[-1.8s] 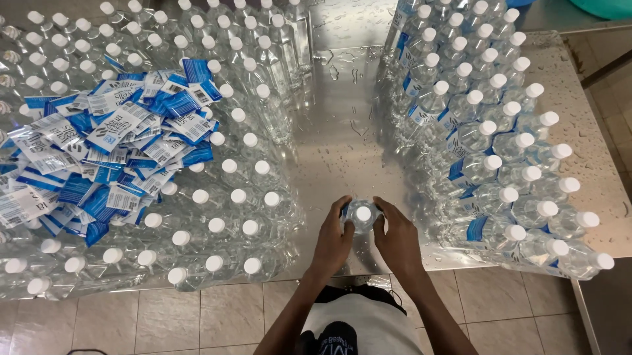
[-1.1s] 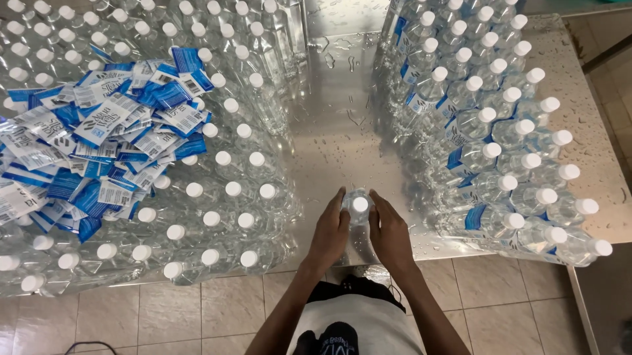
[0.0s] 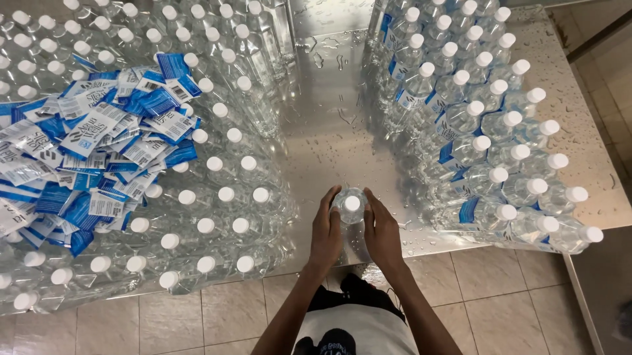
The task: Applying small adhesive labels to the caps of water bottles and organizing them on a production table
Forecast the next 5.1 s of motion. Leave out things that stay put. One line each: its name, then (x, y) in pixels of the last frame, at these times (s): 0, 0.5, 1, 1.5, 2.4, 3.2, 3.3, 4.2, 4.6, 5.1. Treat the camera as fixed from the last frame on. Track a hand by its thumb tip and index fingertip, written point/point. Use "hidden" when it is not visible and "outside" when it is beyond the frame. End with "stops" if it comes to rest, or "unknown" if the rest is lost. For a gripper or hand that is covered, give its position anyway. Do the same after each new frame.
left hand: (333, 209)/(336, 186) (333, 206)/(336, 185) (330, 197)/(337, 184) (331, 210)/(335, 183) (327, 207)/(332, 185) (325, 206)/(330, 200) (325, 207)/(329, 203) (328, 201)/(331, 203) (326, 199)/(330, 197) (332, 204)/(333, 191)
right hand: (367, 206)/(365, 189) (369, 207)/(364, 191) (362, 192)/(354, 181) (370, 198)/(359, 186) (366, 198)/(359, 186) (373, 205)/(365, 192) (371, 208)/(365, 193) (364, 221)/(366, 206) (365, 216)/(367, 215) (373, 219)/(372, 207)

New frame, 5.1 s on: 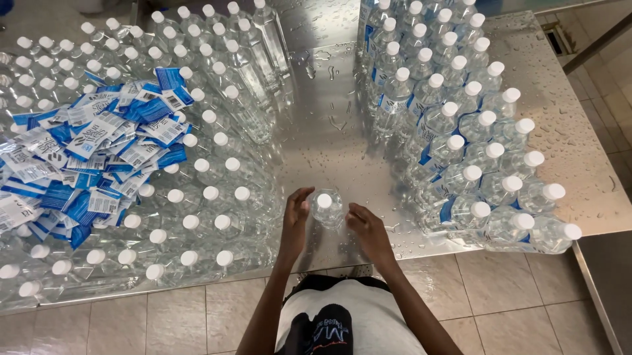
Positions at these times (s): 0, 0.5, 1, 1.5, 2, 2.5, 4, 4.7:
clear water bottle with white cap: (327, 207) (326, 207) (324, 205) (325, 206) (324, 204) (322, 204) (325, 201) (375, 145)
left hand: (305, 202)/(309, 190) (328, 211)/(315, 194) (322, 208)/(316, 192) (310, 226)/(308, 212) (314, 223)/(309, 209) (300, 203)/(303, 183) (300, 192)/(307, 193) (305, 233)/(312, 217)
right hand: (347, 216)/(350, 206) (346, 223)/(341, 210) (346, 231)/(349, 209) (345, 219)/(342, 215) (344, 214)/(341, 213) (344, 216)/(341, 214) (320, 217)/(346, 186) (379, 138)/(386, 120)

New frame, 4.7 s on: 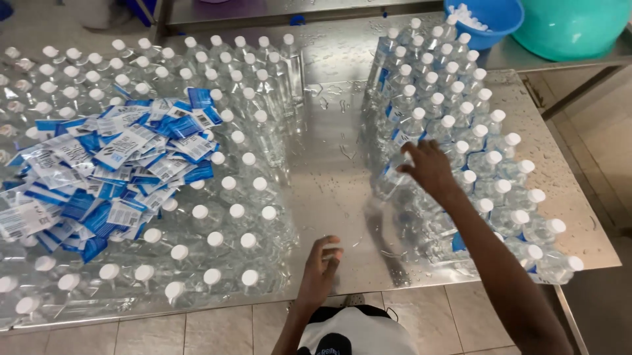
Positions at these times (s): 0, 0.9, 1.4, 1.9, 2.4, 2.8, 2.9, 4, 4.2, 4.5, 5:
clear water bottle with white cap: (395, 176) (407, 159) stops
clear water bottle with white cap: (275, 223) (283, 230) (319, 244) (327, 239) (336, 235) stops
blue and white label sleeve: (389, 175) (404, 159) stops
blue and white label sleeve: (123, 146) (123, 146) (91, 151) (302, 247) (323, 258) (345, 269) (343, 268) (343, 270) (347, 279) (348, 279) (353, 268)
left hand: (337, 254)/(338, 240) (98, 190)/(98, 171) (94, 165)/(101, 150) (277, 253)/(295, 248) (322, 234)/(316, 262) (326, 223)/(327, 260) (317, 218)/(320, 254) (345, 254)/(337, 252) (349, 256)/(338, 256) (349, 255)/(339, 255) (349, 274)/(338, 239)
right hand: (398, 169)/(405, 153) (281, 225)/(288, 217) (323, 230)/(340, 201) (319, 202)/(320, 229) (320, 296)/(315, 249) (351, 241)/(353, 247) (359, 245)/(349, 241) (343, 269)/(350, 255) (349, 267)/(352, 265) (351, 265)/(349, 261) (361, 258)/(361, 258)

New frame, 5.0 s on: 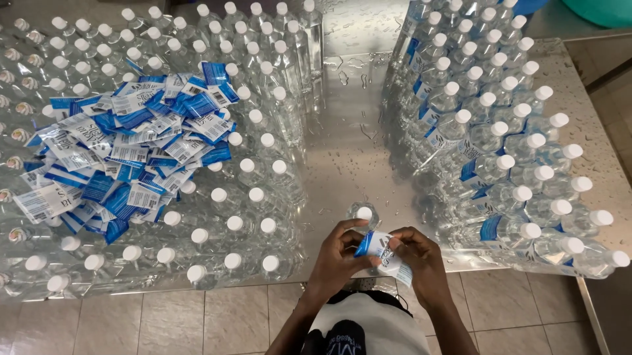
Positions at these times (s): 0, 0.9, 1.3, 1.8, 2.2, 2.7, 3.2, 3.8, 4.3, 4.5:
blue and white label sleeve: (382, 253) (359, 240) (357, 226) (361, 222) (363, 207) (364, 223) (352, 212) stops
left hand: (380, 260)/(367, 224) (356, 231)/(358, 213) (360, 211)/(354, 195) (353, 203)/(360, 196) (356, 211)/(358, 197) (353, 219)/(354, 191) (350, 213)/(352, 193) (352, 209)/(354, 193) (350, 213)/(350, 196) (348, 211)/(349, 197)
right hand: (391, 243)/(390, 243) (374, 265)/(372, 261) (390, 229)/(374, 232) (373, 243)/(365, 236) (367, 242)/(361, 234) (383, 215)/(373, 194) (378, 208)/(370, 199) stops

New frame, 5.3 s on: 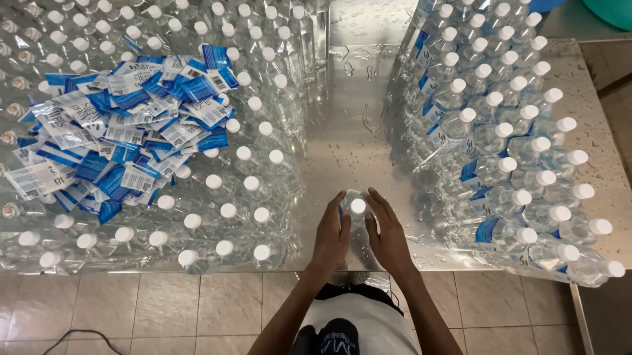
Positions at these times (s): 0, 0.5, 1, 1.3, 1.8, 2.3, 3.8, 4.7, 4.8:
right hand: (367, 213)/(363, 194) (364, 220)/(368, 194) (366, 216)/(370, 192) (369, 216)/(370, 192) (368, 221)/(373, 196) (366, 223)/(374, 196) (382, 222)/(378, 196) (388, 221)/(375, 199) (390, 224)/(380, 201)

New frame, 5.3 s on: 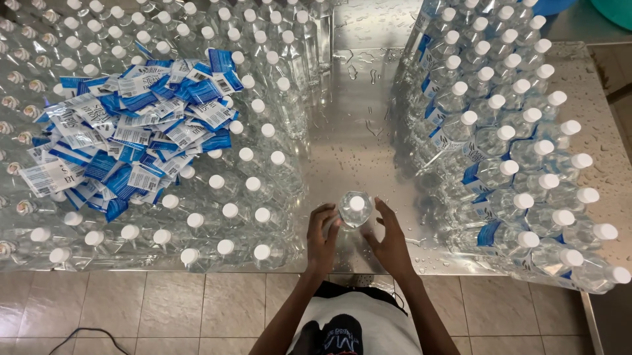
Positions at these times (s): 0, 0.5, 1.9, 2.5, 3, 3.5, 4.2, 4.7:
clear water bottle with white cap: (355, 210) (352, 212) (435, 160) stops
clear water bottle with white cap: (285, 173) (285, 173) (285, 173) (280, 178) (345, 216) (372, 218) stops
blue and white label sleeve: hidden (339, 212) (430, 161) stops
blue and white label sleeve: hidden hidden hidden hidden (99, 111) (113, 136) (323, 230) (376, 252)
left hand: (338, 220)/(337, 212) (340, 216)/(338, 216) (338, 241)/(340, 230) (272, 269)/(285, 266) (107, 132)/(112, 100) (101, 142)/(91, 143) (326, 205)/(331, 224) (369, 215)/(358, 245)
right hand: (363, 230)/(377, 196) (342, 227)/(361, 202) (407, 209)/(433, 203) (276, 191)/(289, 159) (337, 226)/(344, 201) unknown

